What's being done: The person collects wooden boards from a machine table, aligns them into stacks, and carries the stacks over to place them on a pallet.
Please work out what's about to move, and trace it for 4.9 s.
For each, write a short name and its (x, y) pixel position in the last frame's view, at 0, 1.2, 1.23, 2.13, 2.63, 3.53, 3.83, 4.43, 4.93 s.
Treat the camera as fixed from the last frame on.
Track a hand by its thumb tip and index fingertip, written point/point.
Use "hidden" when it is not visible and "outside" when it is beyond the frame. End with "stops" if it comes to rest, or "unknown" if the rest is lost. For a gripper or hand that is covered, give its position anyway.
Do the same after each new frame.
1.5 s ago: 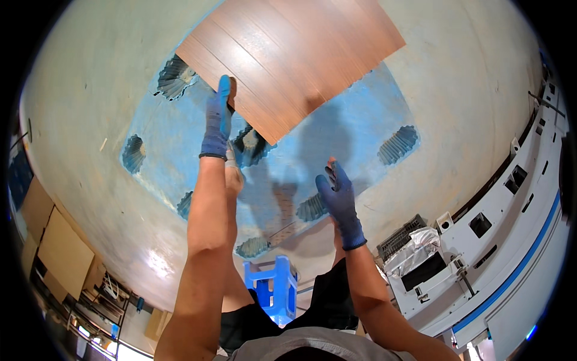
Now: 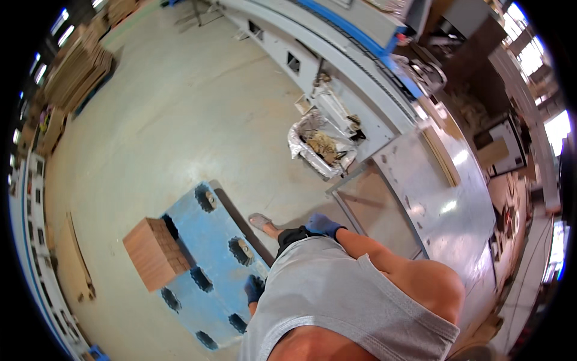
left hand: (257, 276)/(257, 280) (320, 239)/(320, 241) (318, 239)/(318, 242) (318, 234)/(314, 237) (323, 234)/(318, 236) (320, 228)/(318, 234) stops
right hand: (306, 224)/(309, 224) (427, 202)/(433, 194) (427, 204)/(434, 195) (430, 214)/(435, 208) stops

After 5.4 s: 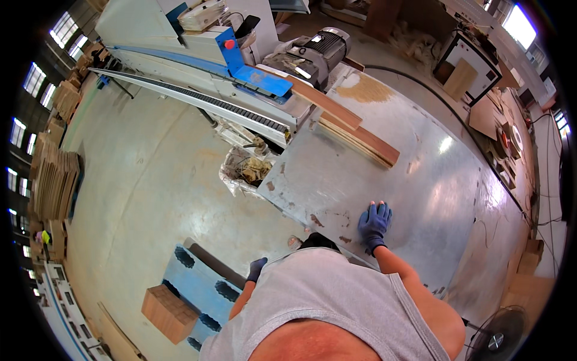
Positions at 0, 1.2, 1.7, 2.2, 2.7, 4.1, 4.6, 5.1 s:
left hand: (266, 258)/(266, 265) (266, 258)/(266, 265) (261, 252)/(262, 252) (270, 265)/(270, 264) (273, 263)/(274, 263) (275, 253)/(277, 254) (273, 253)/(275, 255) (280, 246)/(281, 247)
right hand: (367, 213)/(374, 203) (367, 213)/(374, 203) (371, 170)/(380, 156) (375, 153)/(378, 138) (379, 155)/(382, 141) (361, 139)/(367, 122) (327, 117)/(330, 103) (393, 158)/(395, 141)

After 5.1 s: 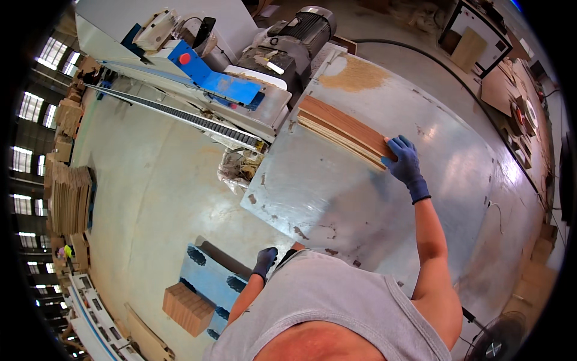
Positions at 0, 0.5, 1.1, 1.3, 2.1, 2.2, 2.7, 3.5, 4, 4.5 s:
stack of narrow wooden boards: (346, 131) (350, 134) (345, 133) (341, 136) (341, 136) (341, 136) (346, 133) (324, 167) (302, 211) (299, 229)
left hand: (276, 248)/(278, 249) (276, 249)/(278, 250) (277, 249)/(279, 250) (277, 250)/(279, 251) (276, 252)/(278, 253) (277, 250)/(279, 251) (280, 245)/(283, 247) (278, 251)/(282, 251) (246, 216)/(256, 210) (248, 234)/(259, 225)
right hand: (386, 159)/(388, 139) (390, 165)/(392, 146) (385, 161)/(386, 142) (361, 141)/(365, 124) (333, 125)/(334, 110) (353, 136)/(354, 120) (381, 151)/(385, 131) (328, 169)/(322, 162) (313, 216)/(304, 201) (309, 236)/(299, 219)

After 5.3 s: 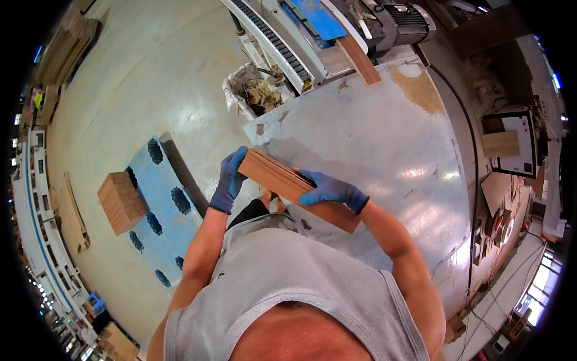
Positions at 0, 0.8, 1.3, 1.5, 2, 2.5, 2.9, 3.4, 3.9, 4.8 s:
stack of narrow wooden boards: (299, 189) (320, 168) (323, 169) (322, 168) (320, 167) (321, 167) (320, 166) (313, 167) (311, 168) (152, 145)
left hand: (242, 149)/(250, 150) (273, 131)/(281, 122) (277, 135)/(286, 124) (277, 134)/(285, 122) (274, 131)/(284, 123) (275, 132)/(287, 124) (279, 133)/(288, 124) (250, 126)/(268, 121) (245, 142)/(255, 134) (183, 150)/(194, 136)
right hand: (302, 201)/(295, 171) (312, 190)/(323, 159) (316, 196)/(330, 160) (317, 196)/(329, 161) (317, 196)/(329, 160) (317, 196)/(329, 160) (319, 194)/(331, 162) (319, 193)/(329, 160) (322, 191)/(330, 160) (181, 167)/(188, 134)

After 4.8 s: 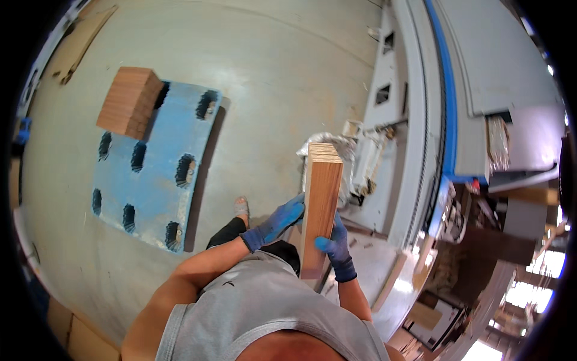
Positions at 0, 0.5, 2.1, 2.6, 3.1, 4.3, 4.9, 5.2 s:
stack of narrow wooden boards: (320, 206) (241, 109) (183, 91) (182, 91) (182, 90) (182, 91) (184, 85) (184, 85)
left hand: (304, 207)/(313, 198) (229, 112)/(227, 114) (179, 91)/(183, 93) (178, 91)/(182, 93) (180, 91)/(183, 93) (178, 90)/(183, 94) (181, 90)/(182, 97) (192, 117)/(193, 121)
right hand: (316, 242)/(325, 205) (246, 107)/(242, 106) (185, 91)/(187, 91) (182, 89)/(186, 91) (182, 88)/(186, 90) (182, 89)/(185, 89) (188, 82)/(189, 80) (215, 66)/(217, 66)

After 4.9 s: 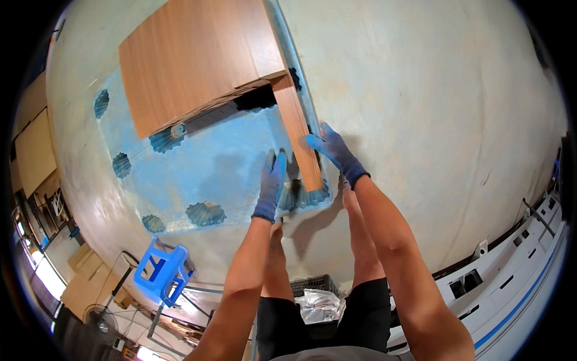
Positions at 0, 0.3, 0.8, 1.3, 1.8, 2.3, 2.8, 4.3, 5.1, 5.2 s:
left hand: (281, 154)/(276, 149) (251, 217)/(251, 212) (205, 253)/(209, 251) (254, 292)/(247, 291) (286, 326)/(283, 319) (244, 319)/(243, 311) outside/(259, 360) outside outside outside
right hand: (308, 140)/(319, 122) (359, 198)/(361, 188) (330, 308)/(331, 307) (291, 349)/(293, 342) (253, 360)/(253, 353) outside/(232, 359) outside outside (196, 354)/(192, 355) (195, 354)/(192, 355)

